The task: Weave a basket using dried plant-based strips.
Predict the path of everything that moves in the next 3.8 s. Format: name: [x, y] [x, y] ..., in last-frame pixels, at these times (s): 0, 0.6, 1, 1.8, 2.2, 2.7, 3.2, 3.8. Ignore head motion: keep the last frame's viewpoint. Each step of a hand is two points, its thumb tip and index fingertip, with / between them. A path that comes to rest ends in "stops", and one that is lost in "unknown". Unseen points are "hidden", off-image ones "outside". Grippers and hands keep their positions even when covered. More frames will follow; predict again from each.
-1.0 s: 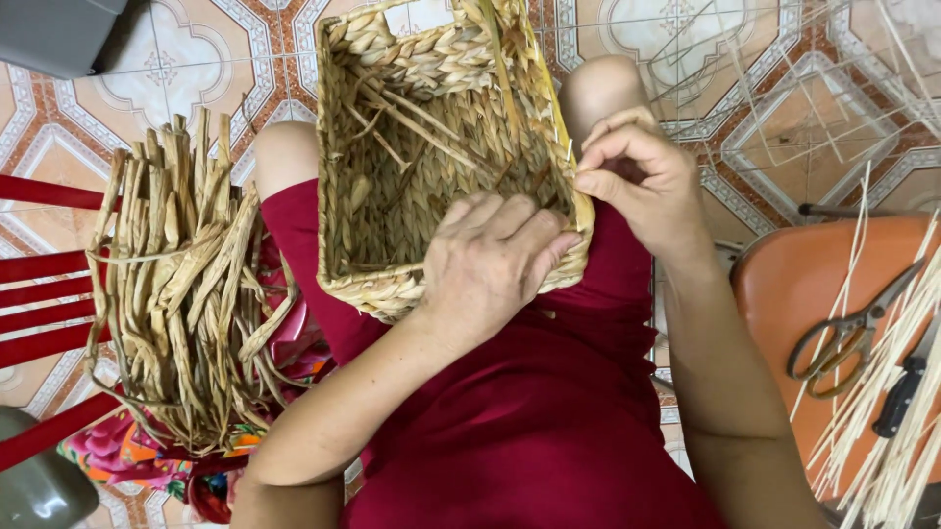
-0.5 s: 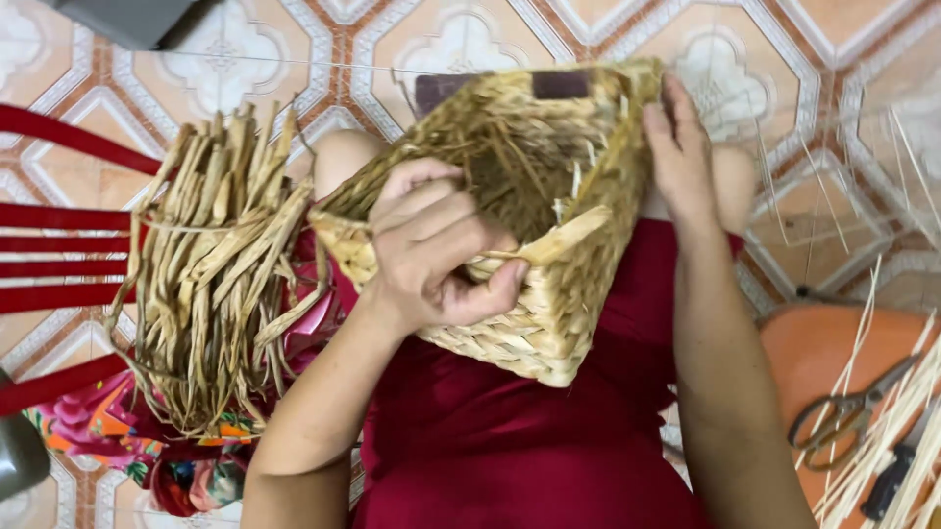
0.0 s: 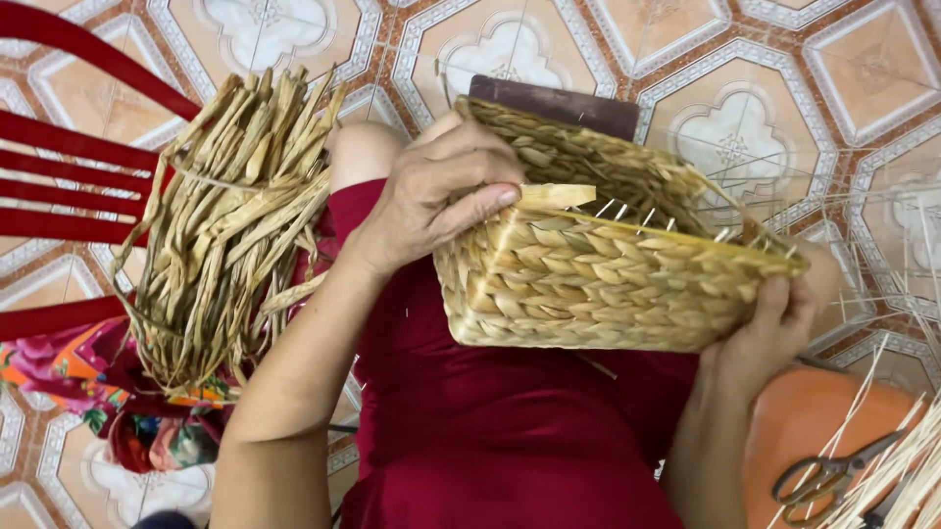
rectangular woven basket: [603, 235] [616, 213] [615, 205] [605, 200] [610, 197] [611, 195] [613, 195] [596, 191]
left hand: [516, 197]/[512, 190] [488, 162]/[496, 139] [487, 170]/[489, 143] [486, 180]/[461, 140] [487, 175]/[459, 141] [488, 173]/[463, 147] [492, 166]/[471, 172] [446, 158]/[449, 137]
right hand: [777, 278]/[788, 270] [713, 283]/[722, 276] [509, 168]/[500, 147] [485, 156]/[479, 151] [499, 157]/[502, 157] [504, 153]/[503, 162] [497, 152]/[511, 166] [497, 178]/[497, 153]

